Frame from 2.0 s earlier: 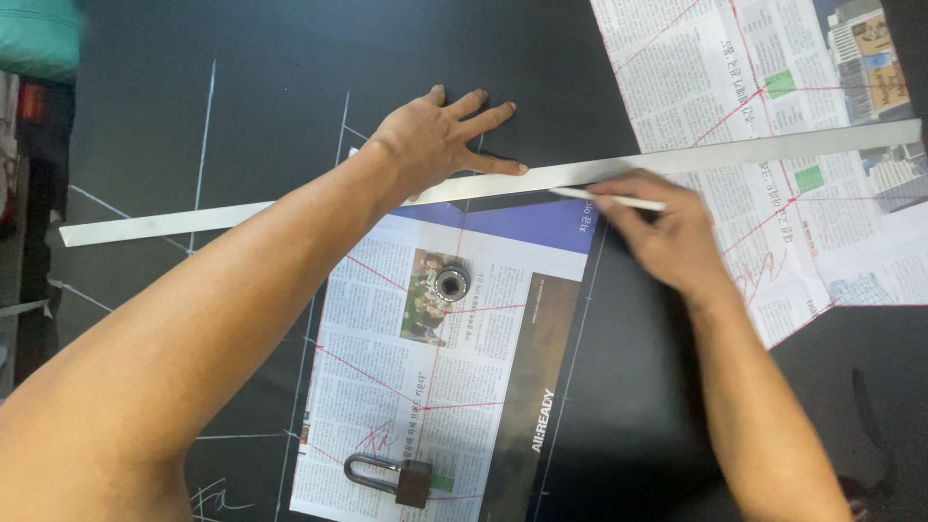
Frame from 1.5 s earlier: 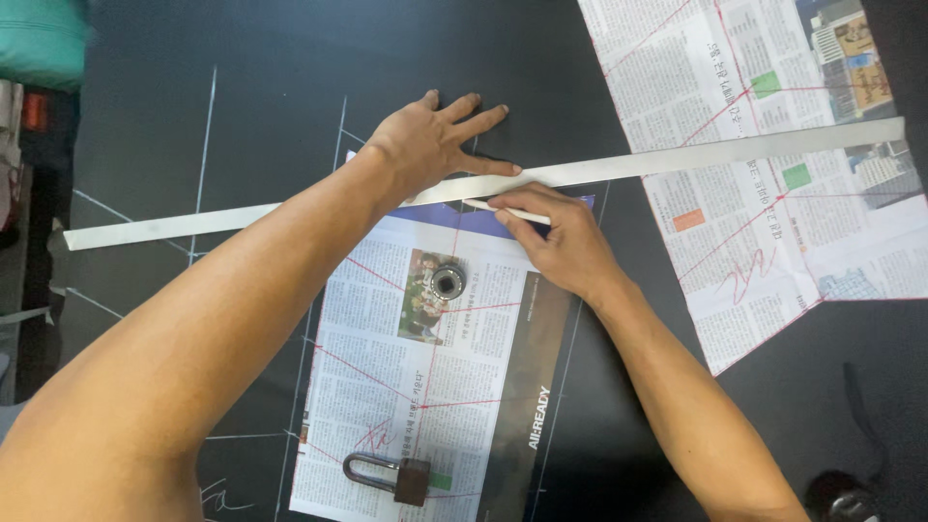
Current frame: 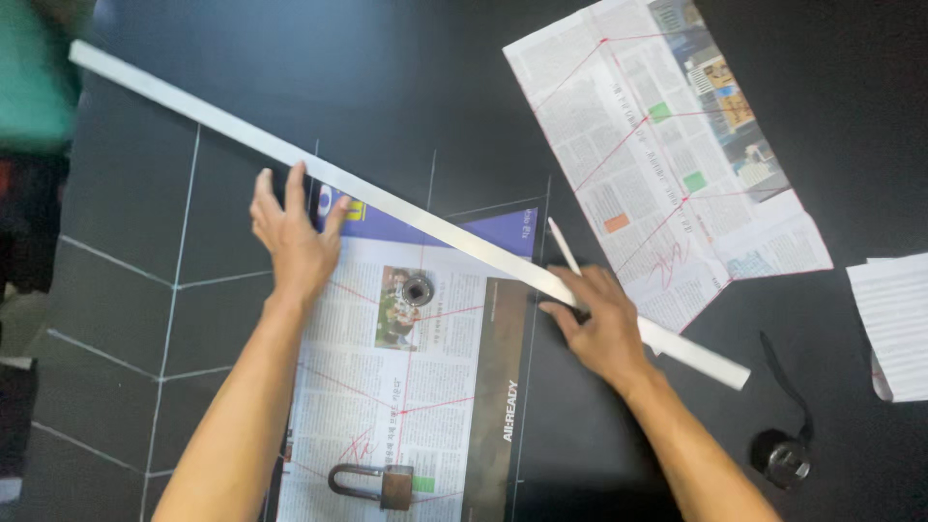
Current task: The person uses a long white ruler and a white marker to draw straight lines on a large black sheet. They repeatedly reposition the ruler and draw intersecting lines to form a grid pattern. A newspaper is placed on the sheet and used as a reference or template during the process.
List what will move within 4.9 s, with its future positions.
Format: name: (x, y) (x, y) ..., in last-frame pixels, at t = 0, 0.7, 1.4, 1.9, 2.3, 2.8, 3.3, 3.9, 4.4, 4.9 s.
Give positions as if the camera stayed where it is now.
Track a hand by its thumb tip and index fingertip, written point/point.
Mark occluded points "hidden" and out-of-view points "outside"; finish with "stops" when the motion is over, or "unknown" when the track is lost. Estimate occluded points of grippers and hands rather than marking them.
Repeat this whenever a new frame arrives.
long white ruler: (410, 215) (400, 227) (402, 228) (400, 225) (400, 228) (405, 230) (375, 214) (387, 201) (502, 233) (670, 292)
white marker: (566, 249) (547, 279) (545, 279) (462, 234) (441, 226) (427, 218) (410, 209) (548, 249) (655, 335) (764, 499)
round metal socket weight: (418, 290) (418, 290) (418, 290) (418, 290) (418, 290) (418, 290) (418, 290) (418, 290) (427, 255) (662, 385)
left hand: (346, 198)/(299, 160) (373, 217)/(305, 171) (382, 224)/(300, 170) (382, 222)/(293, 169) (378, 225)/(289, 171) (381, 225)/(289, 171) (380, 221)/(295, 169) (404, 241)/(358, 189) (456, 269)/(440, 232) (673, 411)/(690, 368)
right hand: (545, 300)/(552, 265) (537, 311)/(527, 290) (534, 311)/(525, 291) (482, 252)/(468, 225) (452, 236)/(438, 220) (436, 223)/(420, 211) (421, 212)/(408, 201) (531, 279)/(540, 256) (635, 345)/(639, 340) (736, 501)/(739, 493)

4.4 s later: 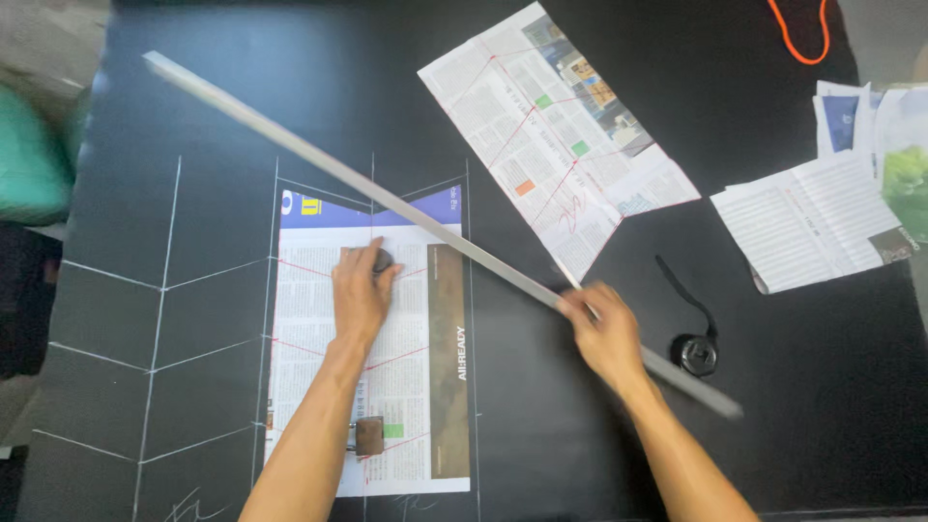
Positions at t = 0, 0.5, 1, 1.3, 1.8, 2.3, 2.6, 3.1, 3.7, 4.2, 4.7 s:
long white ruler: (442, 233) (604, 267) (587, 257) stops
white marker: (580, 296) (712, 433) (597, 345) (555, 286) (572, 288) (353, 354) (373, 357) (551, 348) (563, 350) (527, 322) (351, 230)
newspaper template with blue band: (370, 345) (370, 345) (370, 345) (370, 345) (370, 345) (370, 345) (370, 345) (386, 303) (257, 313) (194, 290) (207, 285)
brass padlock: (358, 436) (358, 436) (358, 436) (358, 436) (358, 436) (361, 376) (377, 376) (540, 371) (539, 355) (541, 335) (541, 335)
round metal socket weight: (380, 261) (601, 344) (562, 302) stops
left hand: (406, 268)/(387, 237) (607, 359)/(612, 317) (413, 366)/(392, 338) (392, 363)/(354, 325) (378, 372)/(342, 340) (342, 387)/(315, 366) (345, 385)/(313, 365) (440, 340)/(405, 302) (320, 337)/(277, 308) (270, 327)/(229, 292) (285, 325)/(251, 296)
right hand: (565, 307)/(568, 303) (688, 440)/(692, 434) (578, 363)/(583, 342) (519, 315)/(541, 281) (527, 319)/(544, 289) (362, 406)/(348, 367) (384, 400)/(370, 365) (533, 396)/(541, 356) (542, 386)/(549, 346) (512, 338)/(513, 320) (328, 268)/(339, 231)

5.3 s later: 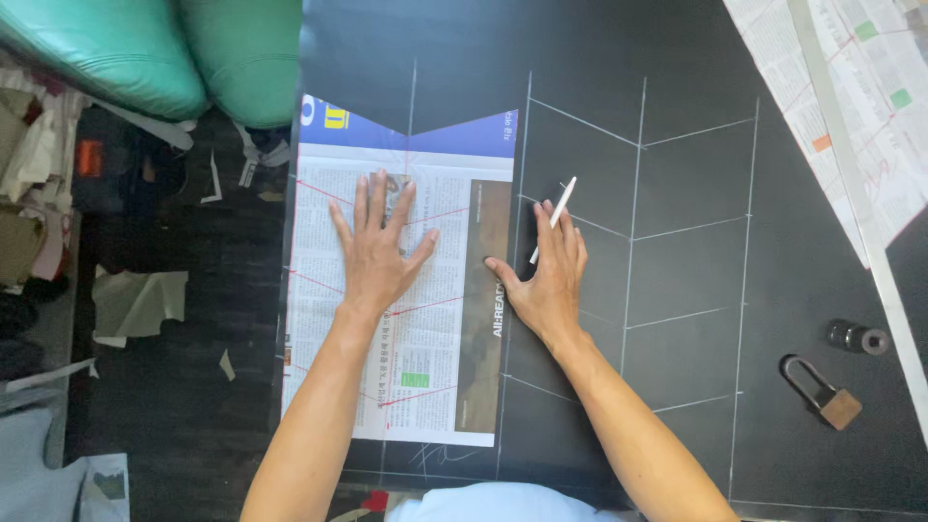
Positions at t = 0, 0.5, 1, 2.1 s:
left hand: (435, 237)/(412, 187) (429, 227)/(411, 188) (427, 218)/(409, 167) (425, 218)/(404, 164)

